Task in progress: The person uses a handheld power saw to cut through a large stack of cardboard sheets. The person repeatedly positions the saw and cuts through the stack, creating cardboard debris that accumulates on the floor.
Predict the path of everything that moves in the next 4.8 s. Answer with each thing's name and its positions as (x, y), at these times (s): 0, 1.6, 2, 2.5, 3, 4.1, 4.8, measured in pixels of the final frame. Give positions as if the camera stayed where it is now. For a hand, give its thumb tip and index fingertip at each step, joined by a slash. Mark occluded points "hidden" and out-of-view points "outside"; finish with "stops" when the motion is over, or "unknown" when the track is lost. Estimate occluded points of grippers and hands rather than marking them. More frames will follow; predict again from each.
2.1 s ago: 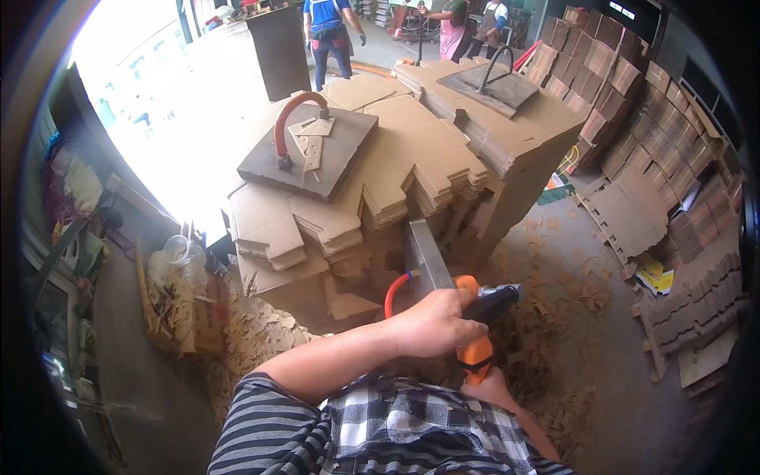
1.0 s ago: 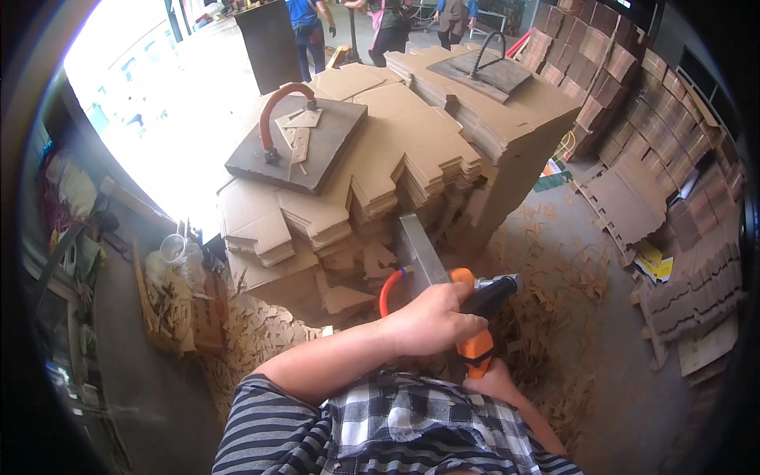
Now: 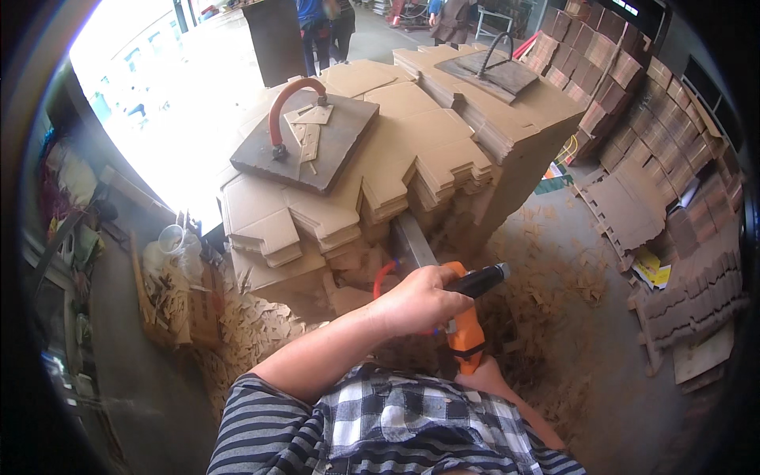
orange handheld power saw: (451, 289) (415, 304) (411, 320) (420, 312) (419, 327) (412, 307) (404, 313)
left hand: (466, 301)/(463, 296) (412, 326)/(406, 304) (413, 342)/(404, 325) (420, 333)/(413, 320) (418, 343)/(426, 319) (407, 325)/(415, 299) (405, 332)/(399, 310)
right hand: (456, 373)/(458, 363) (421, 372)/(426, 368) (414, 389)/(420, 387) (421, 379)/(427, 375) (423, 391)/(427, 391) (420, 373)/(425, 370) (412, 374)/(419, 369)

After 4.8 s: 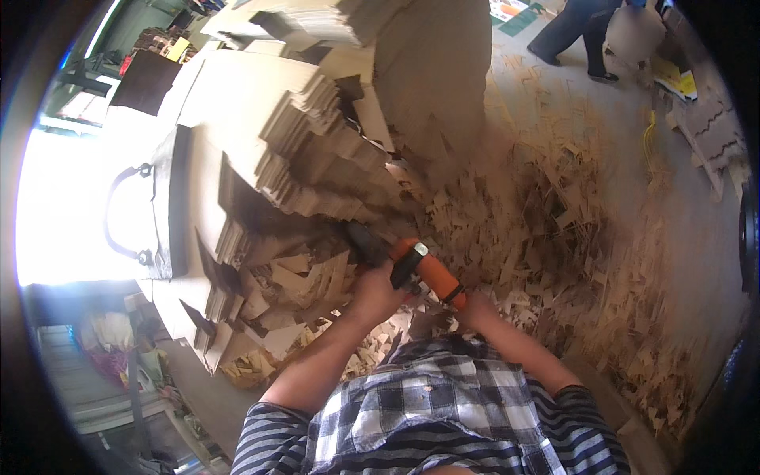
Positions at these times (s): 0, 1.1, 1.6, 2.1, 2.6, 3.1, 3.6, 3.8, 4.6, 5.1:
orange handheld power saw: (413, 259) (412, 261) (428, 276) (410, 263) (412, 258) (473, 309) (417, 286) (395, 288) (381, 279) (373, 292)
left hand: (413, 293)/(396, 269) (405, 283)/(400, 268) (430, 302)/(413, 286) (398, 283)/(392, 267) (405, 281)/(398, 267) (466, 331)/(463, 317) (437, 399)/(415, 373) (413, 405)/(387, 378) (401, 368)/(371, 343) (378, 378)/(364, 349)
right hand: (457, 315)/(465, 304) (460, 308)/(463, 302) (473, 321)/(475, 317) (454, 312)/(457, 308) (465, 300)/(467, 296) (500, 359)/(504, 358) (474, 338)/(475, 317) (465, 336)/(466, 321) (435, 338)/(440, 320) (444, 337)/(449, 325)

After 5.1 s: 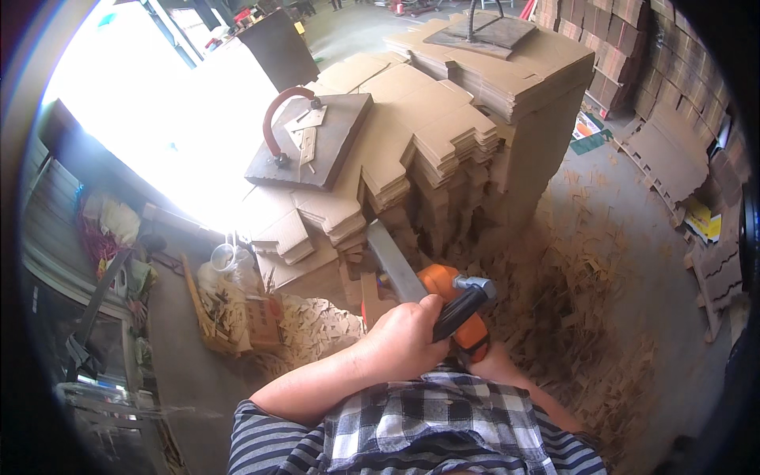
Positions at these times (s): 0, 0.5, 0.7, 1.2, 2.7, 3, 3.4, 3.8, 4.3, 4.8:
orange handheld power saw: (437, 292) (438, 297) (439, 301) (439, 302) (445, 341) (439, 311) (435, 316) (447, 333) (434, 308) (441, 316)
left hand: (441, 343)/(436, 318) (437, 341)/(429, 323) (441, 339)/(434, 321) (439, 336)/(431, 315) (445, 361)/(442, 344) (443, 343)/(439, 329) (436, 344)/(434, 328) (448, 356)/(444, 337) (440, 331)/(430, 319) (449, 340)/(437, 321)
right hand: (463, 359)/(468, 353) (465, 358)/(471, 357) (463, 363)/(472, 360) (460, 357)/(469, 352) (469, 389)/(478, 389) (466, 364)/(473, 357) (469, 365)/(473, 360) (471, 386)/(476, 384) (465, 362)/(468, 357) (470, 368)/(472, 362)

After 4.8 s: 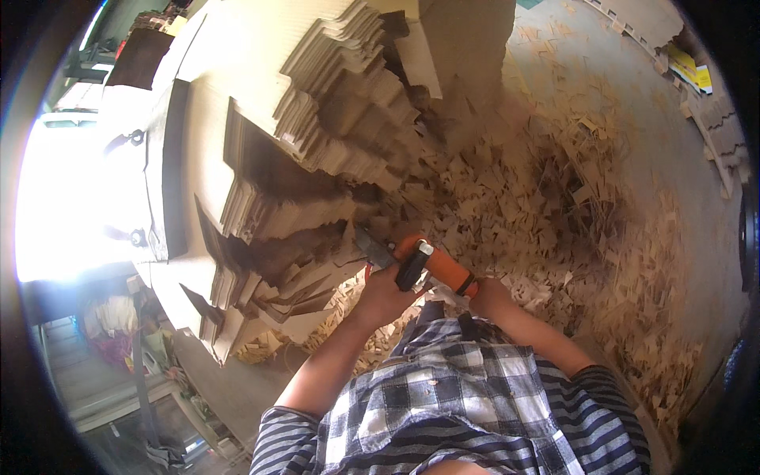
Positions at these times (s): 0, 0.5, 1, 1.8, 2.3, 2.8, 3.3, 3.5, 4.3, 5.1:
orange handheld power saw: (416, 258) (421, 255) (414, 251) (428, 239) (421, 233) (417, 238) (415, 237) (417, 235) (428, 245) (418, 235)
left hand: (426, 293)/(409, 270) (430, 286)/(418, 263) (419, 279)/(415, 263) (426, 262)/(426, 231) (412, 247)/(406, 234) (409, 258)/(401, 246) (412, 247)/(404, 238) (410, 247)/(402, 237) (422, 268)/(416, 258) (407, 260)/(402, 253)
right hand: (473, 299)/(474, 289) (476, 294)/(479, 288) (472, 289)/(475, 285) (474, 288)/(478, 282) (461, 280)/(462, 275) (463, 283)/(466, 279) (456, 282)/(459, 278) (454, 281)/(459, 277) (478, 284)/(479, 279) (464, 268)/(467, 264)

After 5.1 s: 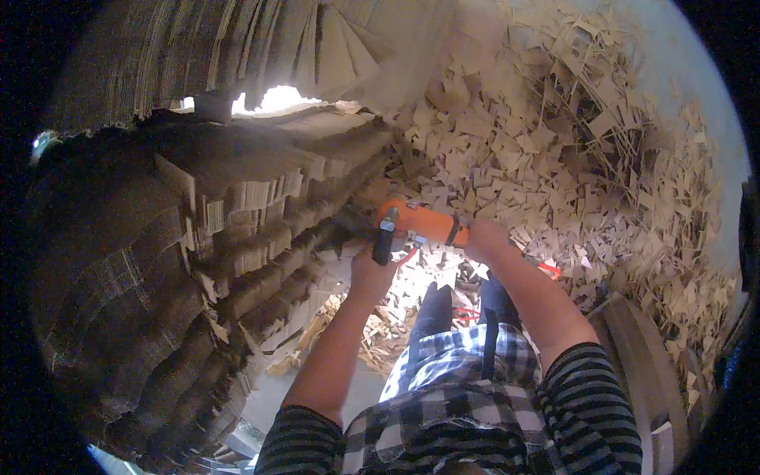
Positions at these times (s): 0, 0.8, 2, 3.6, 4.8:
orange handheld power saw: (399, 221) (456, 254) (400, 214) (402, 184) (429, 305)
left hand: (391, 261)/(384, 252) (441, 280)/(434, 268) (390, 245)/(383, 230) (382, 199)/(377, 191) (418, 426)/(406, 401)
right hand: (469, 247)/(472, 240) (508, 293)/(513, 286) (462, 244)/(468, 239) (453, 218)/(457, 215) (520, 338)/(532, 323)

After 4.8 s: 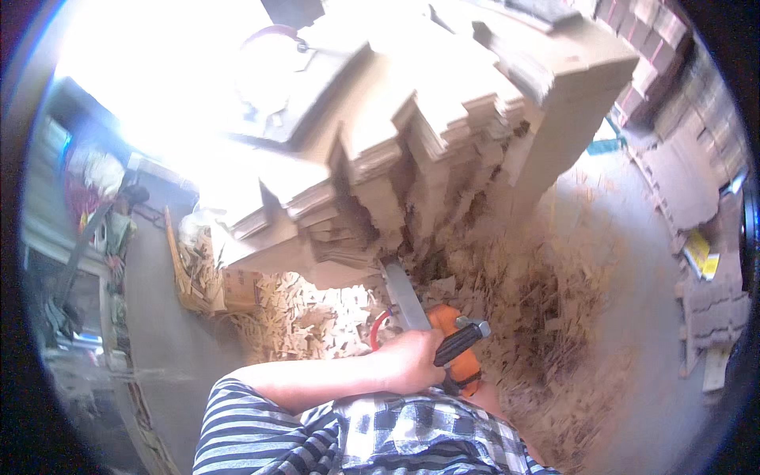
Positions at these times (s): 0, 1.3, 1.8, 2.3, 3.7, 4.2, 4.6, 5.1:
orange handheld power saw: (441, 328) (432, 304) (408, 328) (399, 314) (380, 329) (365, 333) (355, 309) (359, 325)
left hand: (435, 371)/(430, 356) (400, 423)/(402, 388) (399, 408)/(403, 381) (380, 415)/(383, 381) (350, 368)/(360, 345) (350, 384)/(349, 363) (339, 352)/(335, 340) (344, 375)/(344, 357)
right hand: (453, 398)/(462, 394) (443, 380)/(455, 368) (418, 385)/(436, 364) (411, 386)/(421, 355) (398, 387)/(406, 387) (392, 388)/(396, 381) (390, 364)/(392, 360) (391, 376)/(392, 372)

